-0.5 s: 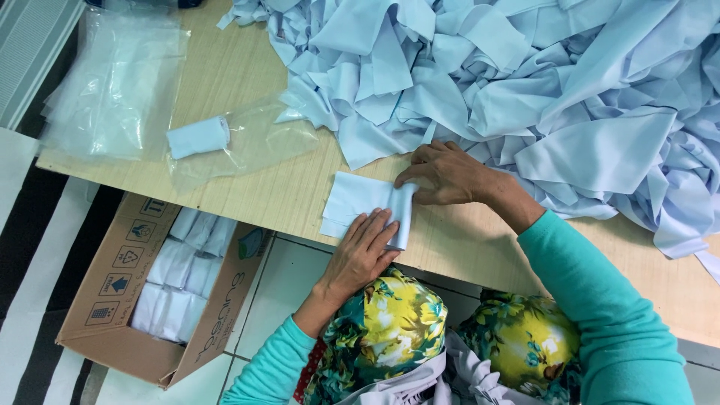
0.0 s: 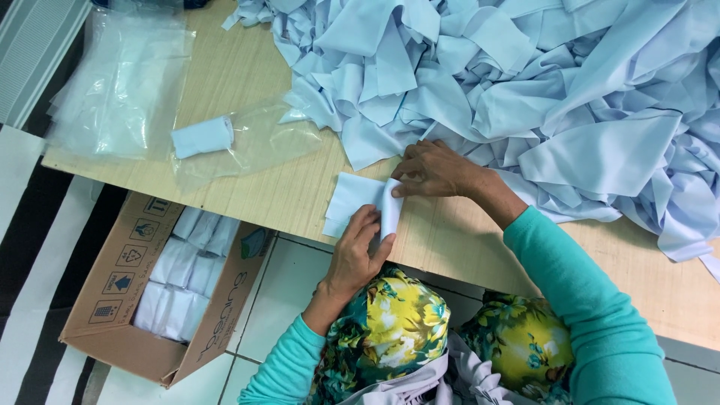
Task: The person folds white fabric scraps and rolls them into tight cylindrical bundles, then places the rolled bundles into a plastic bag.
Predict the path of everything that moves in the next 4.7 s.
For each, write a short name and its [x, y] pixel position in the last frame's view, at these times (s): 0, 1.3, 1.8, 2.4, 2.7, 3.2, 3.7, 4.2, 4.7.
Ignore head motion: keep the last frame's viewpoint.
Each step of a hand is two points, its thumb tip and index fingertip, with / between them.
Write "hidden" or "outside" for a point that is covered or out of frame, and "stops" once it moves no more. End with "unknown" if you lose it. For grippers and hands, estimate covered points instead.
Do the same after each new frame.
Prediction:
left hand: [395, 238]/[383, 225] [373, 224]/[384, 212] [372, 229]/[377, 215] [371, 232]/[375, 218] [395, 238]/[373, 218] [366, 244]/[371, 224] [354, 238]/[356, 219] [343, 231]/[344, 213] [371, 241]/[366, 219]
right hand: [392, 195]/[397, 182] [385, 192]/[395, 181] [382, 192]/[396, 182] [378, 194]/[376, 187] [404, 202]/[376, 189] [398, 217]/[384, 206] [379, 216]/[380, 202] [378, 209]/[380, 196] [376, 211]/[378, 204]

